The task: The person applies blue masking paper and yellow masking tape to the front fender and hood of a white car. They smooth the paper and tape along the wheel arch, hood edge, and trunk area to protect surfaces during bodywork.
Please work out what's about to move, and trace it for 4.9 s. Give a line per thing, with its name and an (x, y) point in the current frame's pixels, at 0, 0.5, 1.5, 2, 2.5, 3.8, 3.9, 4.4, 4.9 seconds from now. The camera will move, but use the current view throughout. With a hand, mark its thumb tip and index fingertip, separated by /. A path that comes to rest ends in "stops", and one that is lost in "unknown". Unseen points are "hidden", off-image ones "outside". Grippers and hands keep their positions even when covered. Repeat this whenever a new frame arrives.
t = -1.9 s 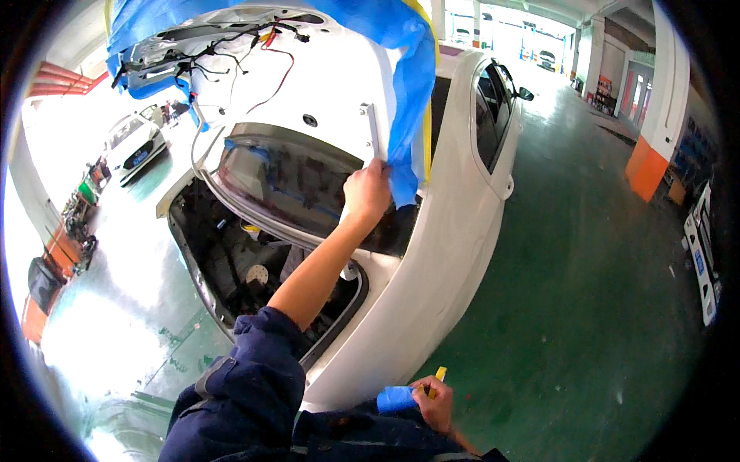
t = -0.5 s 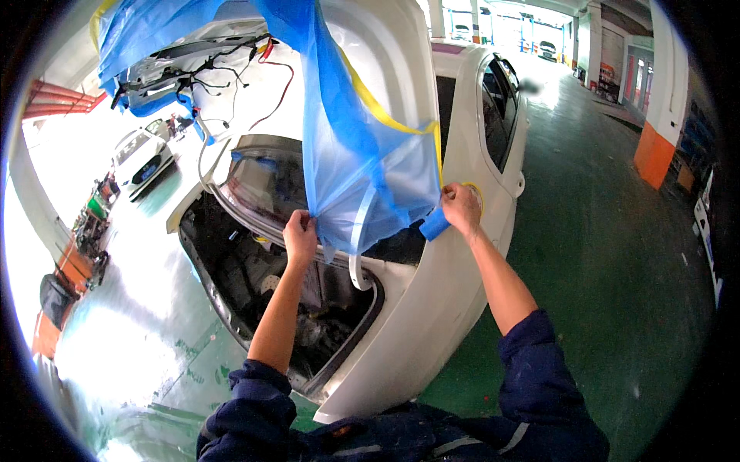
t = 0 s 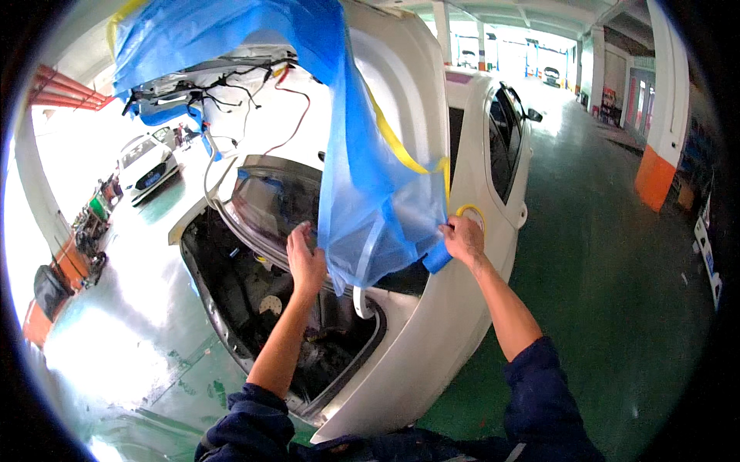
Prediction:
blue masking film sheet with yellow taped edge: (358, 156) (343, 79) (366, 83) (367, 90) (312, 114) (396, 136) (397, 139) (385, 130) (374, 128)
yellow masking tape roll: (469, 216) (453, 120) (473, 90) (498, 132) (466, 139) (452, 22) (454, 26) (442, 25) (451, 47)
blue masking film roll: (437, 258) (426, 204) (448, 129) (461, 193) (448, 208) hidden hidden hidden hidden
white car trunk lid: (289, 98) (289, 98) (289, 98) (289, 98) (315, 55) (241, 40) (242, 42) (214, 45) (204, 42)
left hand: (316, 250)/(306, 226) (373, 123)/(348, 127) (349, 137)/(332, 137) (430, 181)/(444, 148) (428, 142)/(437, 127) (384, 57)/(382, 34) (377, 53)/(383, 27) (383, 24)/(386, 2) (375, 17)/(384, 4)
right hand: (439, 228)/(447, 230) (409, 156)/(417, 146) (444, 86)/(450, 95) (456, 145)/(466, 144) (428, 164)/(438, 160) (398, 37)/(406, 34) (396, 36)/(405, 32) (394, 35)/(402, 24) (406, 56)/(414, 44)

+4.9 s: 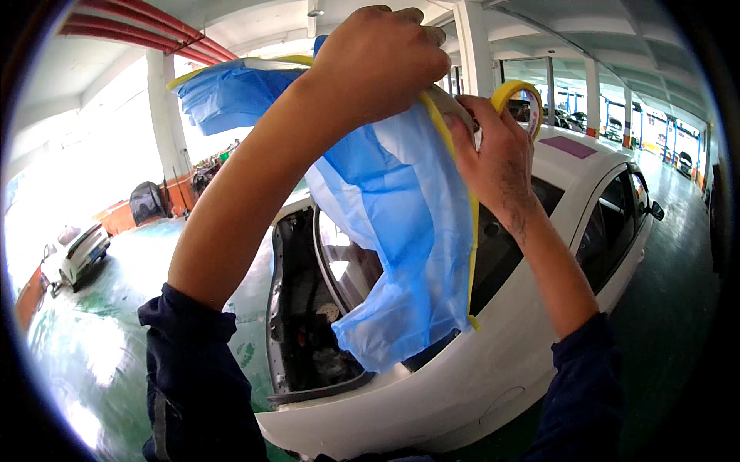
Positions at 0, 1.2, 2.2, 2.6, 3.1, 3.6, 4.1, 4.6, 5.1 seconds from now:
blue masking film sheet with yellow taped edge: (399, 196) (396, 188) (393, 171) (508, 200) (544, 172) (493, 191) (398, 195) (393, 186) (385, 195)
yellow masking tape roll: (516, 111) (508, 135) (558, 115) (500, 275) (442, 216) (440, 134) (423, 60) (417, 58) (354, 34)
blue masking film roll: hidden hidden (341, 262) (267, 283) (244, 302) (231, 294) (274, 269) (300, 266) (292, 283)
white car trunk lid: (295, 75) (360, 101) (366, 84) (374, 120) (360, 125) (334, 91) (284, 87) (278, 83) (251, 82)
left hand: (415, 72)/(426, 55) (430, 82)/(424, 67) (360, 208)/(353, 199) (261, 234)/(255, 225) (239, 252)/(229, 247) (222, 247)/(219, 255) (277, 221)/(271, 226) (305, 221)/(297, 220) (293, 240)/(287, 242)
right hand: (457, 119)/(469, 104) (471, 110)/(460, 115) (495, 126)/(491, 118) (434, 287)/(454, 237) (381, 215)/(399, 159) (381, 141)/(389, 90) (362, 96)/(368, 78) (373, 91)/(364, 73) (327, 91)/(322, 88)

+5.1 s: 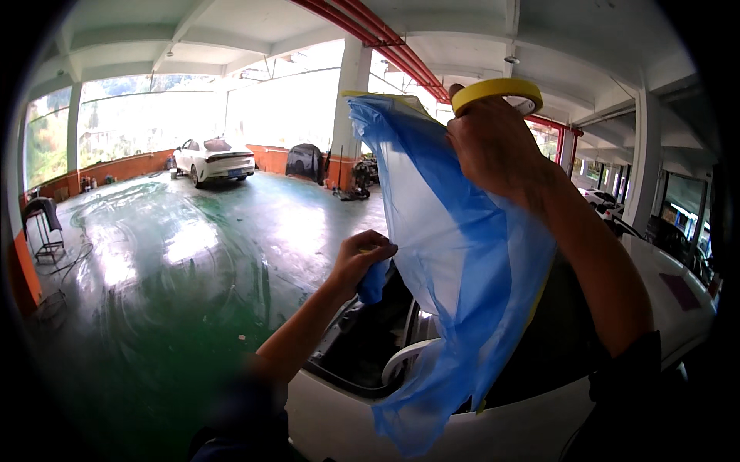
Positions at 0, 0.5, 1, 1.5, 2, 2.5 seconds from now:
blue masking film sheet with yellow taped edge: (462, 243) (454, 240) (451, 244) (470, 246) (508, 259) (500, 315)
yellow masking tape roll: (497, 98) (488, 84) (486, 75) (468, 410) (460, 332) (330, 415)
blue masking film roll: (372, 281) (363, 289) (359, 288) (362, 276) (422, 224) (358, 354)
white car trunk lid: (410, 110) (411, 109) (418, 111) (500, 166) stops
left hand: (393, 249)/(388, 249) (379, 257)/(373, 255) (372, 255)/(368, 255) (374, 254)/(374, 256) (437, 203)/(436, 203) (378, 341)/(382, 342)
right hand: (463, 141)/(461, 137) (447, 132)/(458, 131) (447, 111)/(453, 102) (427, 377)/(461, 346) (425, 334)/(445, 314) (319, 396)/(336, 380)

